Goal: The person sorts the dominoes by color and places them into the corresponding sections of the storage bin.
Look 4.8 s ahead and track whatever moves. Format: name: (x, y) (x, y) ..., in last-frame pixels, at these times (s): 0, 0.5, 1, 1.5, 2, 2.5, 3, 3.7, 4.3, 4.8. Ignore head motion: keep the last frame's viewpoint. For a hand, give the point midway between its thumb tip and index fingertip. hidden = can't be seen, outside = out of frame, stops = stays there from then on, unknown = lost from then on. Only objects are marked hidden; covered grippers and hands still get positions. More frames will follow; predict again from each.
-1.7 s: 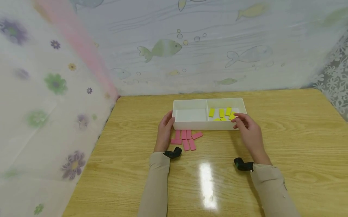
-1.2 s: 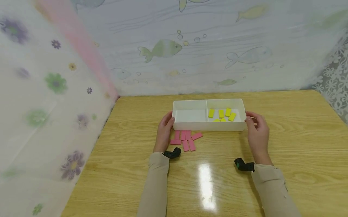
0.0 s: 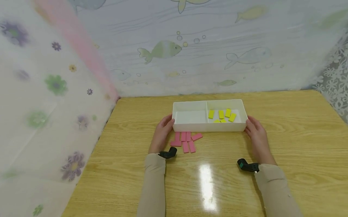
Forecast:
left hand: (172, 117) (173, 120) (172, 129) (173, 133) (175, 138) (176, 137) (175, 136) stops

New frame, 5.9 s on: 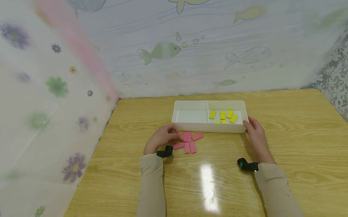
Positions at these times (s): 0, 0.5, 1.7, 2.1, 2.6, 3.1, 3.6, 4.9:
pink domino: (181, 137) (182, 134) (184, 125) (183, 122) (186, 121) (187, 119) (191, 118) (191, 118)
left hand: (177, 135) (177, 129) (178, 122) (178, 121) (181, 121) (183, 120) (187, 119) (192, 121)

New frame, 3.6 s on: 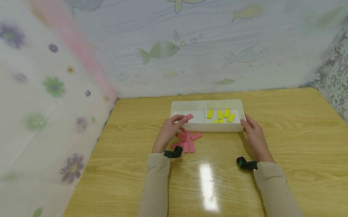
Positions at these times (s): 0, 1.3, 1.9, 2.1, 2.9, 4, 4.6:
left hand: (186, 119) (191, 120) (189, 119) (191, 122) (193, 128) (196, 136) (197, 137)

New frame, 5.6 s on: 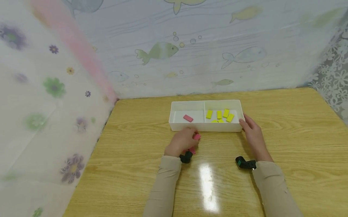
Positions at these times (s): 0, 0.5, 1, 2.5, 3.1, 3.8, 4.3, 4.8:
pink domino: (196, 137) (196, 137) (195, 136) (193, 129) (191, 123) (190, 121) (191, 116) (188, 116)
left hand: (195, 138) (194, 138) (194, 136) (192, 126) (187, 120) (187, 119) (187, 116) (185, 115)

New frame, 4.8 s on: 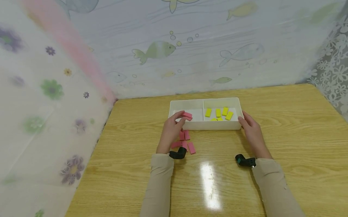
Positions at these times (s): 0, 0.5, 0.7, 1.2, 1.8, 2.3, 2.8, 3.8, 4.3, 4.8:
pink domino: (187, 115) (184, 115) (184, 114) (181, 114) hidden hidden hidden (176, 119) stops
left hand: (184, 114) (181, 115) (181, 115) (181, 114) (182, 116) (183, 116) (187, 121) (190, 131) (191, 131) (193, 131)

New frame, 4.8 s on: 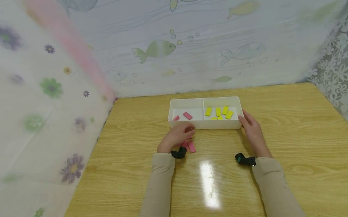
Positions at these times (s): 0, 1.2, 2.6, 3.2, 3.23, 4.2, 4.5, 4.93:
pink domino: hidden hidden hidden (189, 129) (189, 129) (189, 125) (187, 123) (184, 120)
left hand: (193, 130) (194, 130) (196, 133) (194, 130) (194, 129) (187, 122) (186, 120) (185, 120)

